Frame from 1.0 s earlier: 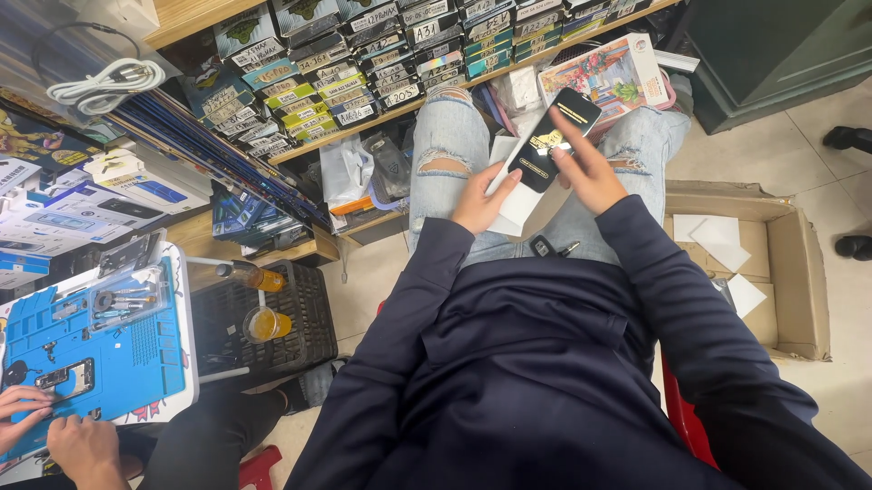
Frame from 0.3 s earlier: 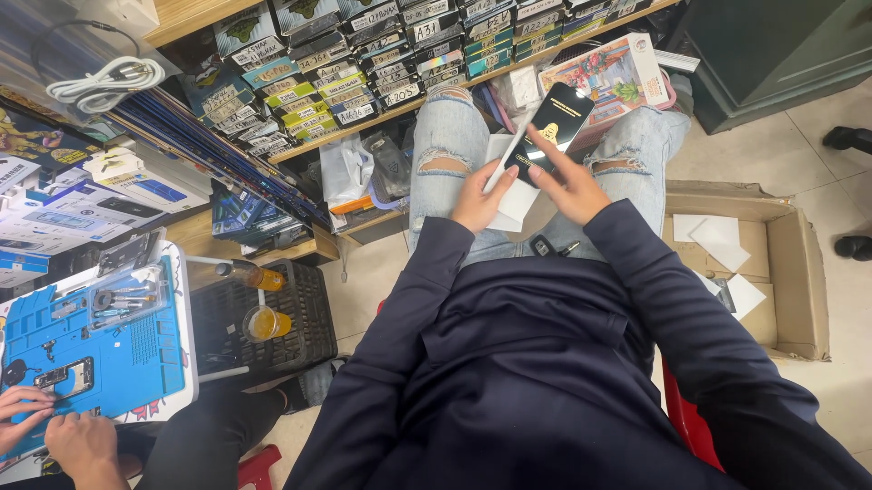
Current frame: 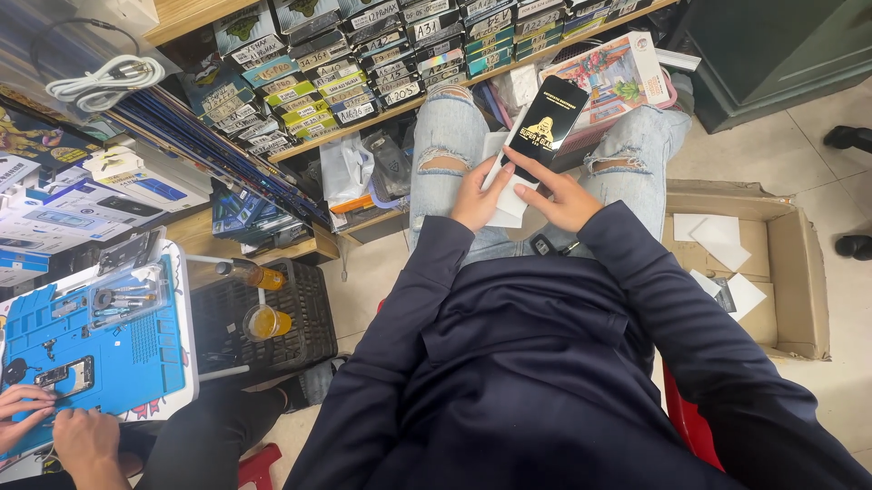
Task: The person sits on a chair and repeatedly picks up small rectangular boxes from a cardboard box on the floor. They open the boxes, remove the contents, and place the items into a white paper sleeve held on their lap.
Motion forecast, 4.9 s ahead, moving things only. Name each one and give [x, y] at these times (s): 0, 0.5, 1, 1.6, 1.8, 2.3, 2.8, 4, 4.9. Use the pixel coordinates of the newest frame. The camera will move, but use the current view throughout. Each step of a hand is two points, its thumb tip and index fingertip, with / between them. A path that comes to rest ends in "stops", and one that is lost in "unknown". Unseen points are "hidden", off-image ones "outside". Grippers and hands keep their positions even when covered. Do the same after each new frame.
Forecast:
black screen protector with gold print: [546, 125] [552, 141] [539, 124] [550, 144] [551, 143] [539, 127] [551, 142] [553, 142] [557, 153]
white paper sleeve: [507, 150] [510, 162] [499, 148] [508, 165] [507, 165] [500, 151] [508, 164] [508, 165] [517, 201]
right hand: [517, 184]/[505, 149] [576, 135]/[584, 93] [519, 185]/[506, 149] [576, 133]/[579, 92] [573, 135]/[584, 92] [520, 189]/[507, 157] [569, 137]/[574, 101] [569, 137]/[600, 86] [567, 143]/[564, 130]

